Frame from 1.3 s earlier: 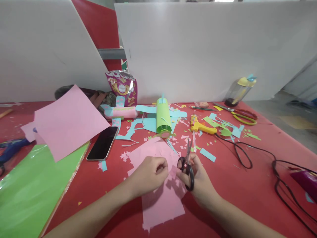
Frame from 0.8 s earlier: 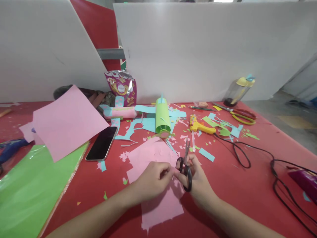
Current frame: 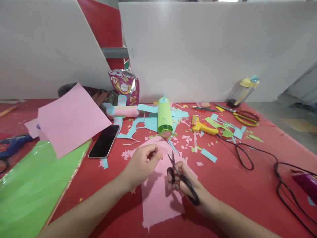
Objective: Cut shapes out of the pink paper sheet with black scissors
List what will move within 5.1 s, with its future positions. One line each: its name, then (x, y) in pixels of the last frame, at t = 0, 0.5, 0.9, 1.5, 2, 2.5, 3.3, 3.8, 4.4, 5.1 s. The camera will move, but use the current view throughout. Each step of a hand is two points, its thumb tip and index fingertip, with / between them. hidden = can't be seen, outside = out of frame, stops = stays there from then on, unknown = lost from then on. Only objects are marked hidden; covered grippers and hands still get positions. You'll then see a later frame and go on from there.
black scissors: (178, 176) (177, 178) (176, 178) (175, 179) (175, 178) (184, 167) (185, 168) (185, 167) (176, 177) (177, 178)
small pink paper cutout: (161, 154) (165, 158) (166, 158) (166, 158) (165, 158) (168, 164) (174, 175) (172, 169) (164, 155) (166, 157)
left hand: (162, 151)/(158, 161) (165, 157)/(157, 168) (166, 158)/(156, 168) (166, 158)/(156, 169) (166, 157)/(158, 169) (166, 164)/(158, 173) (174, 174)/(165, 185) (170, 169)/(161, 178) (163, 154)/(162, 163) (166, 158)/(163, 168)
right hand: (178, 181)/(177, 176) (177, 185)/(175, 179) (176, 183)/(175, 179) (178, 184)/(178, 180) (177, 183)/(177, 181) (174, 176)/(184, 170) (174, 175)/(185, 169) (174, 173)/(184, 169) (174, 185)/(176, 178) (180, 188)/(175, 180)

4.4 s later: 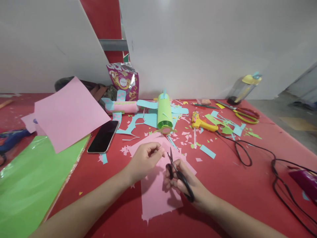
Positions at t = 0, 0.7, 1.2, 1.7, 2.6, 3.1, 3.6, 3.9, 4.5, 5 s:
left hand: (163, 149)/(161, 159) (166, 153)/(162, 163) (166, 153)/(160, 164) (165, 155)/(158, 165) (166, 153)/(162, 163) (165, 153)/(159, 164) (166, 153)/(161, 165) (167, 152)/(161, 164) (167, 153)/(160, 165) (168, 155)/(164, 166)
right hand: (174, 180)/(175, 173) (180, 183)/(175, 175) (184, 184)/(177, 176) (183, 182)/(178, 177) (181, 179)/(177, 176) (180, 181)/(178, 176) (181, 181)/(178, 175) (179, 181)/(178, 175) (180, 181)/(178, 174) (181, 180)/(178, 174)

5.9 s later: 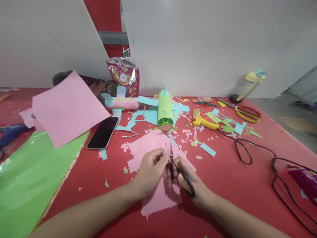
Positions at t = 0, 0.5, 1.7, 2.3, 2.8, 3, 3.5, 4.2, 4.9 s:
black scissors: (176, 169) (175, 171) (176, 173) (175, 174) (175, 174) (174, 174) (174, 173) (175, 170) (188, 158)
small pink paper cutout: (168, 153) (168, 154) (170, 156) (169, 157) (169, 157) (169, 156) (169, 157) (170, 158) (175, 165)
left hand: (171, 152)/(167, 165) (170, 154)/(165, 167) (172, 157)/(167, 170) (171, 158)/(167, 172) (172, 157)/(168, 171) (171, 157)/(167, 170) (170, 156)/(164, 170) (168, 157)/(161, 168) (176, 166)/(168, 175)
right hand: (179, 175)/(176, 173) (176, 175)/(174, 175) (177, 177)/(172, 177) (175, 177)/(171, 179) (174, 177)/(171, 178) (173, 178)/(172, 178) (174, 177)/(173, 177) (169, 176)/(176, 171) (176, 165)/(188, 158)

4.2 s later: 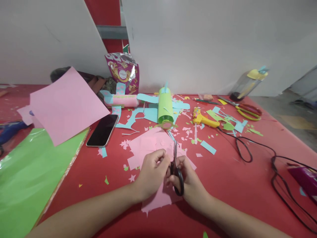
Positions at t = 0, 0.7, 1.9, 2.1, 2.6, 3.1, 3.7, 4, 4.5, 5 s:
black scissors: (175, 168) (189, 156) (188, 156) (187, 156) (177, 168) (177, 171) stops
small pink paper cutout: (170, 155) (176, 162) (177, 161) (174, 159) (161, 142) (166, 147) stops
left hand: (169, 154)/(161, 166) (176, 164)/(168, 172) (175, 161)/(169, 172) (172, 159)/(163, 168) (162, 143)/(157, 153) (165, 148)/(156, 157) (165, 149)/(156, 158) (165, 149)/(156, 159) stops
right hand: (169, 174)/(177, 169) (176, 162)/(189, 155) (176, 162)/(188, 156) (175, 163)/(187, 158) (180, 177)/(179, 168) (183, 182)/(178, 171) stops

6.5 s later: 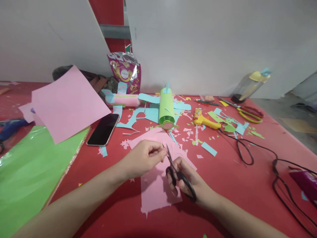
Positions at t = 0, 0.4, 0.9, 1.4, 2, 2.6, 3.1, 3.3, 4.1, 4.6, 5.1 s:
black scissors: (175, 172) (175, 172) (177, 169) (177, 170) (175, 172) (174, 171) (173, 171) (175, 168) (186, 159) stops
small pink paper cutout: (165, 150) (166, 151) (168, 151) (168, 152) (168, 153) (168, 154) (167, 154) (169, 157) (176, 167) (177, 164) (177, 164)
left hand: (166, 151)/(159, 163) (167, 152)/(160, 164) (170, 151)/(166, 164) (169, 150)/(166, 164) (170, 152)/(166, 167) (169, 153)/(164, 167) (169, 152)/(165, 167) (169, 153)/(164, 167) (176, 167)/(170, 178) (170, 157)/(169, 167) (177, 162)/(173, 172)
right hand: (180, 182)/(177, 174) (182, 183)/(177, 174) (183, 178)/(178, 172) (181, 177)/(178, 172) (176, 177)/(175, 174) (175, 177)/(175, 174) (172, 177)/(175, 174) (173, 172)/(179, 170) (175, 169)/(187, 159) (178, 166)/(190, 157) (175, 166)/(188, 158)

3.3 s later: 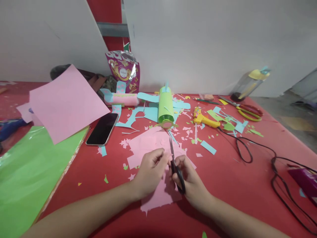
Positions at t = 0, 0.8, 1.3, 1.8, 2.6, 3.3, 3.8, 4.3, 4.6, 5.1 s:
black scissors: (175, 167) (186, 158) (188, 157) (187, 159) (190, 157) (188, 157) (181, 162) (176, 167) stops
small pink paper cutout: (169, 156) (175, 165) (177, 162) (177, 163) (176, 162) (177, 162) (162, 144) (163, 145) (165, 147) (166, 149)
left hand: (169, 151)/(164, 166) (175, 165)/(169, 177) (169, 156)/(168, 165) (176, 161)/(173, 171) (171, 162)/(169, 170) (176, 162)/(173, 173) (162, 140)/(161, 150) (163, 143)/(161, 154) (165, 145)/(163, 156) (166, 149)/(165, 159)
right hand: (173, 171)/(178, 168) (174, 167)/(187, 157) (178, 165)/(189, 156) (175, 165)/(188, 157) (178, 163)/(190, 155) (177, 163)/(190, 155) (182, 169)/(182, 162) (182, 180)/(176, 172) stops

